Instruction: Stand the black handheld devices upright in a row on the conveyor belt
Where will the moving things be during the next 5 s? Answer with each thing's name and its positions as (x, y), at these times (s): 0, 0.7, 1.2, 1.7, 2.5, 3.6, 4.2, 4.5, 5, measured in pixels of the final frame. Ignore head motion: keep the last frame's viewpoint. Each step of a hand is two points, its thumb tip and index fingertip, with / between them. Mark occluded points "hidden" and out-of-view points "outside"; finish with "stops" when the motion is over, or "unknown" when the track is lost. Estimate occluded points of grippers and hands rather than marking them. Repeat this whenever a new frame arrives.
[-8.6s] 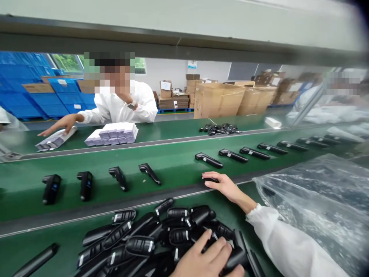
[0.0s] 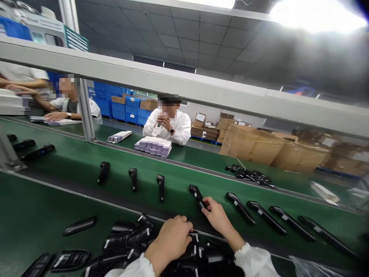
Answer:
black plastic cover: hidden (192, 258) (196, 229) (193, 205) hidden hidden hidden hidden hidden
black plastic cover: hidden hidden hidden hidden hidden hidden hidden (264, 261) (245, 227)
left hand: (189, 238)/(193, 235) (194, 273)/(192, 262) (191, 230)/(192, 233) (152, 220)/(157, 210) (162, 207)/(162, 212) (173, 214)/(172, 216) outside/(270, 260) outside/(257, 272) (209, 213)/(212, 211)
right hand: (204, 209)/(202, 202) (207, 211)/(204, 206) (205, 216)/(199, 214) (191, 201)/(190, 200) (181, 214)/(178, 200) (212, 196)/(208, 190) (267, 257)/(268, 259) (271, 272)/(264, 258) (247, 226)/(245, 213)

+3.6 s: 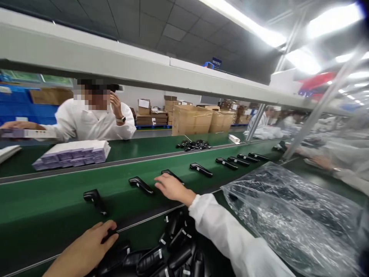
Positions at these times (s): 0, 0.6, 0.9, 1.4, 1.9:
black plastic cover: hidden hidden (207, 209) (191, 194) hidden
black plastic cover: hidden hidden hidden (156, 215) (144, 217)
left hand: (116, 231)/(117, 232) (215, 236)/(208, 207) (202, 233)/(202, 221) (154, 204)/(160, 199) (144, 216)/(152, 208)
right hand: (157, 185)/(155, 181) (208, 205)/(209, 205) (211, 213)/(207, 206) (191, 193)/(189, 183) (153, 195)/(151, 190)

